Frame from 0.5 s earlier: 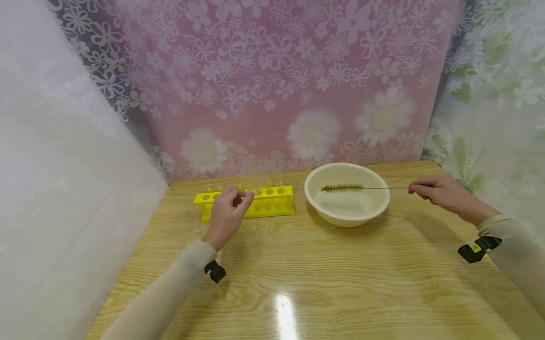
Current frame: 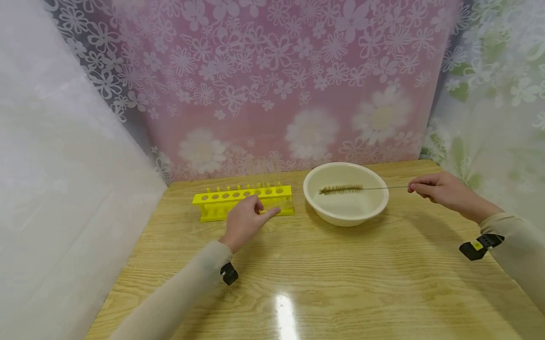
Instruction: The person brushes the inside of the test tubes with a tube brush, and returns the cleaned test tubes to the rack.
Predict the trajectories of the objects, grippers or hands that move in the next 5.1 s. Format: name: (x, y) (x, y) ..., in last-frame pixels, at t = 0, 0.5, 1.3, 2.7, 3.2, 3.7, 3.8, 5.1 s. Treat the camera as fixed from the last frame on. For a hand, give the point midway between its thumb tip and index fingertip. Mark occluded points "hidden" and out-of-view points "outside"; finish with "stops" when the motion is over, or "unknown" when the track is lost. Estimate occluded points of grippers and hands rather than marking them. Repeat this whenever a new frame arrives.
clear glass test tube: (262, 210) (279, 206) (281, 207) (301, 207) stops
wire-handled tube brush: (368, 189) (365, 189) (361, 191) (306, 206) stops
left hand: (277, 212) (294, 207) (299, 207) (317, 209) (314, 209) (313, 211) (313, 213) (317, 214)
right hand: (414, 186) (412, 184) (407, 184) (347, 202) (351, 198) (350, 205) (351, 206) (357, 207)

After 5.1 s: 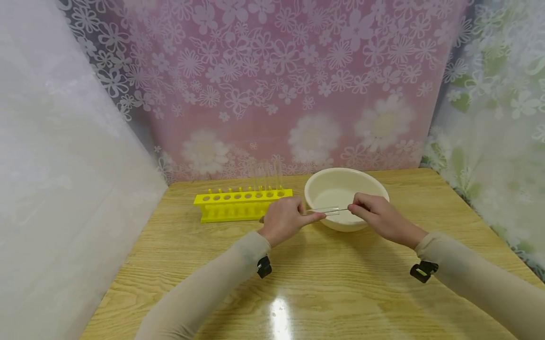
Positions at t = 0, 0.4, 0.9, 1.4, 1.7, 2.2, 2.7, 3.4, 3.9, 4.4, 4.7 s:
right hand: (358, 212) (357, 208) (354, 209) (354, 208) (353, 211) (353, 212) (349, 216) stops

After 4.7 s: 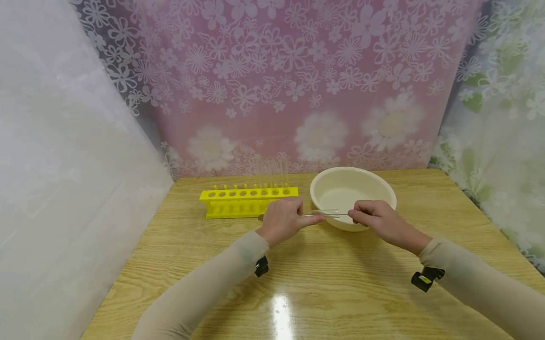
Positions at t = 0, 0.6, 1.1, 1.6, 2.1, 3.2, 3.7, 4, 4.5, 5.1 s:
clear glass test tube: (301, 214) (300, 215) (300, 216) (301, 216) (300, 216) (296, 218) (297, 217) (301, 217) (295, 216) (282, 217)
wire-handled tube brush: (307, 215) (307, 215) (308, 217) (308, 216) (307, 216) (304, 218) (306, 217) (311, 217) (325, 215) (352, 213)
left hand: (316, 219) (316, 219) (316, 220) (317, 221) (316, 222) (312, 223) (312, 222) (316, 222) (311, 222) (296, 222)
right hand: (358, 218) (353, 219) (356, 222) (356, 215) (354, 216) (348, 224) (352, 220) (358, 220) (376, 219) (401, 214)

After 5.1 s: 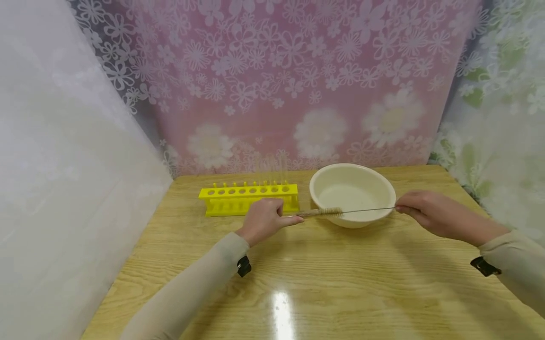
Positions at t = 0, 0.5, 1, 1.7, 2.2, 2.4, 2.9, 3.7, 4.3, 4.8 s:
clear glass test tube: (281, 214) (281, 215) (293, 216) (290, 216) (290, 216) (290, 216) (291, 216) (273, 216) stops
wire-handled tube brush: (352, 211) (345, 212) (301, 215) (300, 216) (300, 216) (299, 216) (299, 216) (334, 209) (339, 213) (341, 210)
left hand: (296, 220) (296, 219) (310, 221) (306, 220) (307, 219) (305, 220) (305, 220) (286, 220) stops
right hand: (401, 211) (390, 208) (349, 216) (348, 217) (346, 215) (343, 217) (343, 222) (380, 206) (387, 215) (390, 211)

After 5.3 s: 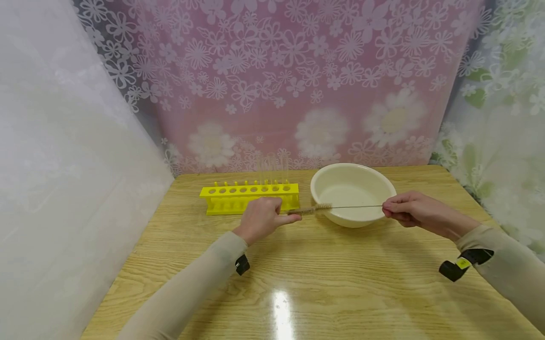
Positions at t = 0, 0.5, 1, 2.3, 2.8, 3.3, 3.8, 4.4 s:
clear glass test tube: (279, 213) (287, 215) (291, 216) (276, 211) (280, 211) (296, 214) (286, 213) (275, 206)
wire-handled tube brush: (340, 207) (317, 213) (299, 216) (332, 205) (338, 204) (302, 213) (342, 202) (386, 189)
left hand: (293, 218) (302, 220) (306, 221) (292, 215) (293, 216) (309, 218) (298, 217) (289, 212)
right hand: (388, 211) (368, 216) (343, 220) (380, 207) (387, 205) (349, 213) unknown

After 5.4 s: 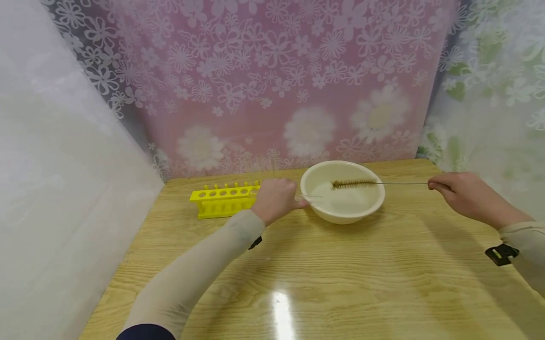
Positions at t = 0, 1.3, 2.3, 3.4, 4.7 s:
clear glass test tube: (288, 195) (295, 189) (274, 172) (227, 172) (234, 189)
wire-handled tube brush: (384, 184) (383, 188) (379, 190) (374, 190) (373, 186)
left hand: (305, 203) (309, 196) (283, 168) (245, 162) (252, 182)
right hand: (432, 185) (432, 186) (427, 188) (420, 187) (417, 184)

